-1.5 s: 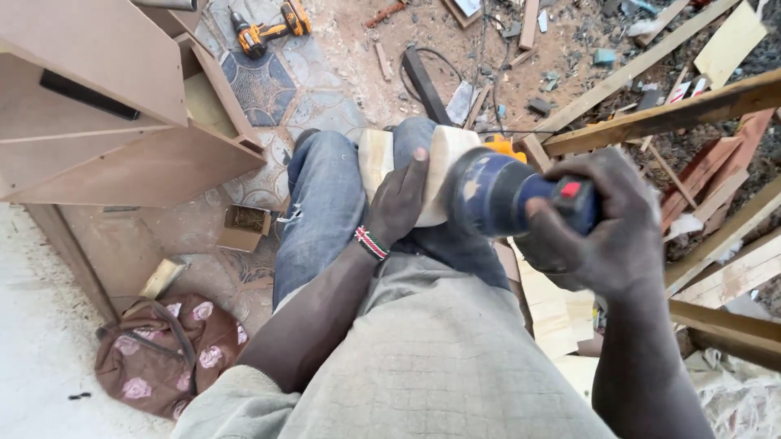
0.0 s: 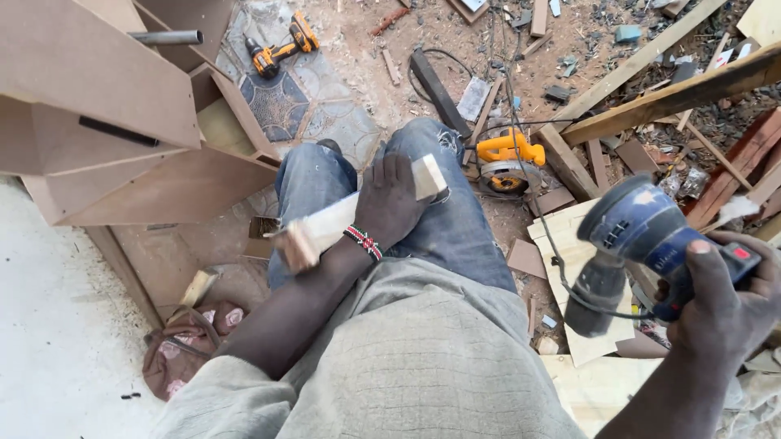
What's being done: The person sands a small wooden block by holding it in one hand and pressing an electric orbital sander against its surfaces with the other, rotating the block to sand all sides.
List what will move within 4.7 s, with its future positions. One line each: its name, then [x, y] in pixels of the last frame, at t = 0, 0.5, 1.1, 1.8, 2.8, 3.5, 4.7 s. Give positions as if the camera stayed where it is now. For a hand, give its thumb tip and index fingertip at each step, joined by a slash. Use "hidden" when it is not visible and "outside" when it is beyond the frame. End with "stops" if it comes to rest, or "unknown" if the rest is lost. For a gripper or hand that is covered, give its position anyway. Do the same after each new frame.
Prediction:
blue orbital sander: [653, 241] [514, 161] [443, 168] [437, 153] [421, 154] [444, 135] [475, 150]
curved wooden block: [348, 219] [360, 211] stops
left hand: [444, 196]/[408, 164] [418, 206]/[381, 181] [405, 208]/[385, 190] [400, 205]/[388, 189] [403, 203]/[386, 187] [397, 202]/[381, 185] [397, 199]/[380, 183]
right hand: [703, 247]/[725, 242] [539, 133]/[558, 111] [436, 150]/[443, 110] [427, 129]/[435, 92] [402, 124]/[408, 103] [435, 115]/[445, 88] [494, 110]/[486, 106]

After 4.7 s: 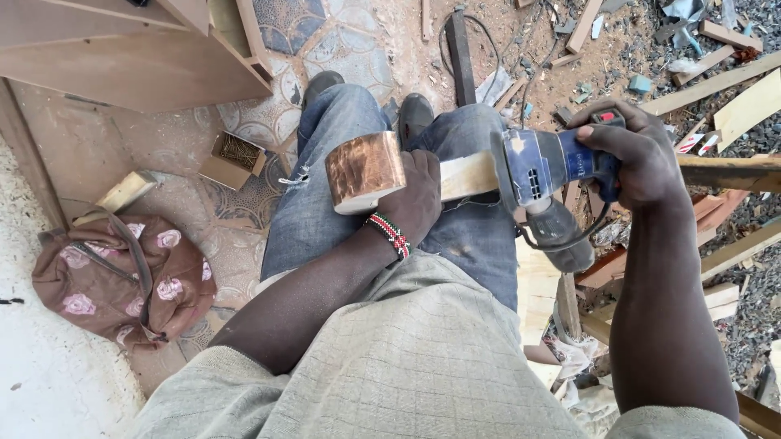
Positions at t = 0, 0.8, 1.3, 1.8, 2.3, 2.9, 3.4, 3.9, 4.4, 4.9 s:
blue orbital sander: [547, 165] [550, 175] [617, 245] [614, 271] [629, 274] [622, 243] [547, 208] [533, 185] [518, 163] [514, 162]
curved wooden block: [390, 178] [398, 164] [420, 181] [429, 172] [479, 238] [472, 202] [453, 204] stops
left hand: [428, 178]/[416, 156] [387, 194]/[397, 179] [367, 184]/[368, 165] [359, 115]/[390, 127] [466, 275]/[447, 227] [479, 152]/[448, 179] [458, 156]/[437, 190] [452, 162]/[434, 190] [447, 159]/[437, 187] [442, 163]/[436, 164]
right hand: [588, 132]/[579, 124] [576, 165]/[589, 143] [646, 247]/[663, 242] [648, 284]/[659, 282] [670, 295]/[674, 291] [672, 250]/[683, 238] [577, 195]/[593, 186] [563, 161]/[582, 156] [540, 128]/[576, 110] [536, 134]/[579, 109]

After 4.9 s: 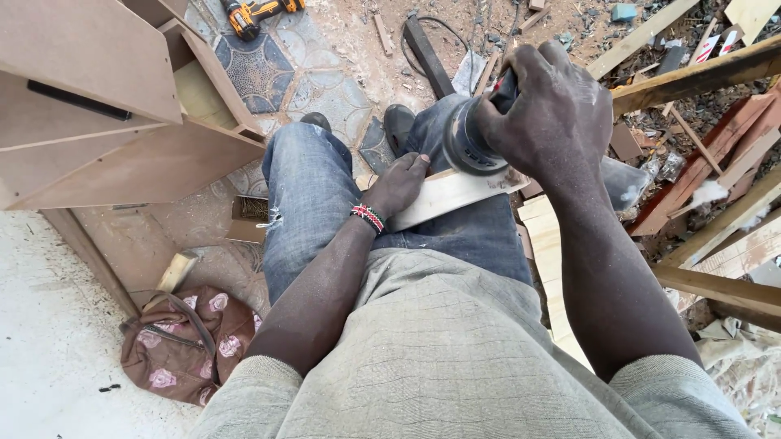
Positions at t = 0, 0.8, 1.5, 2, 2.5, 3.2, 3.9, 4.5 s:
blue orbital sander: [473, 137] [482, 140] [477, 145] [493, 142] [494, 151] [488, 152] [478, 138] [466, 145]
left hand: [420, 158]/[420, 160] [418, 163]/[424, 174] stops
right hand: [483, 103]/[516, 65] [500, 109]/[524, 97] [491, 120]/[513, 98] [516, 118]/[531, 102] [520, 124]/[532, 107] [514, 125]/[530, 109] [498, 121]/[518, 101] [482, 123]/[503, 104]

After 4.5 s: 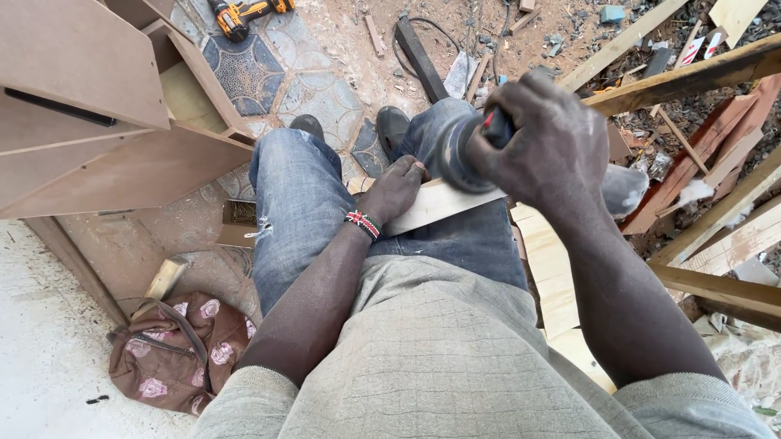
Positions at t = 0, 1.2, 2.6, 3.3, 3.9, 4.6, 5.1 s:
blue orbital sander: [464, 150] [524, 143] [493, 124] [496, 122] [532, 148] [527, 142] [490, 153]
curved wooden block: [434, 202] [444, 193] [444, 197] [447, 197] [448, 194] [447, 192] [441, 198]
right hand: [480, 128]/[500, 109] [545, 112]/[562, 100] [504, 89]/[520, 75] [505, 88]/[520, 74] [554, 113]/[562, 101] [548, 107]/[561, 100] [511, 111]/[535, 94]

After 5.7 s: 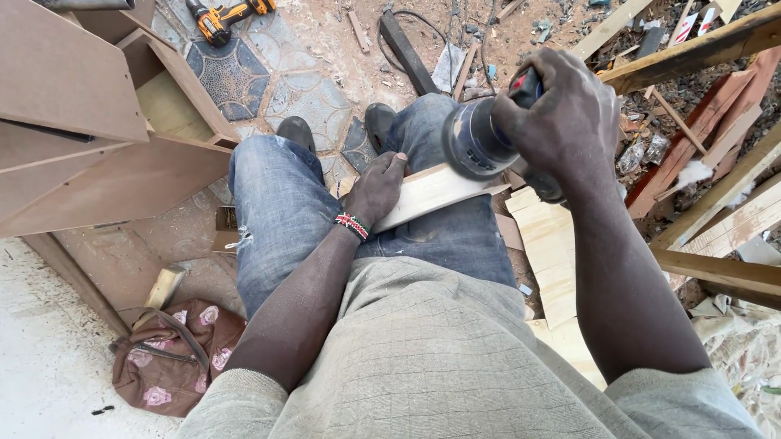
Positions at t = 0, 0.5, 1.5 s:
right hand: [502, 100]/[523, 86] [508, 111]/[526, 85] [520, 112]/[535, 92]

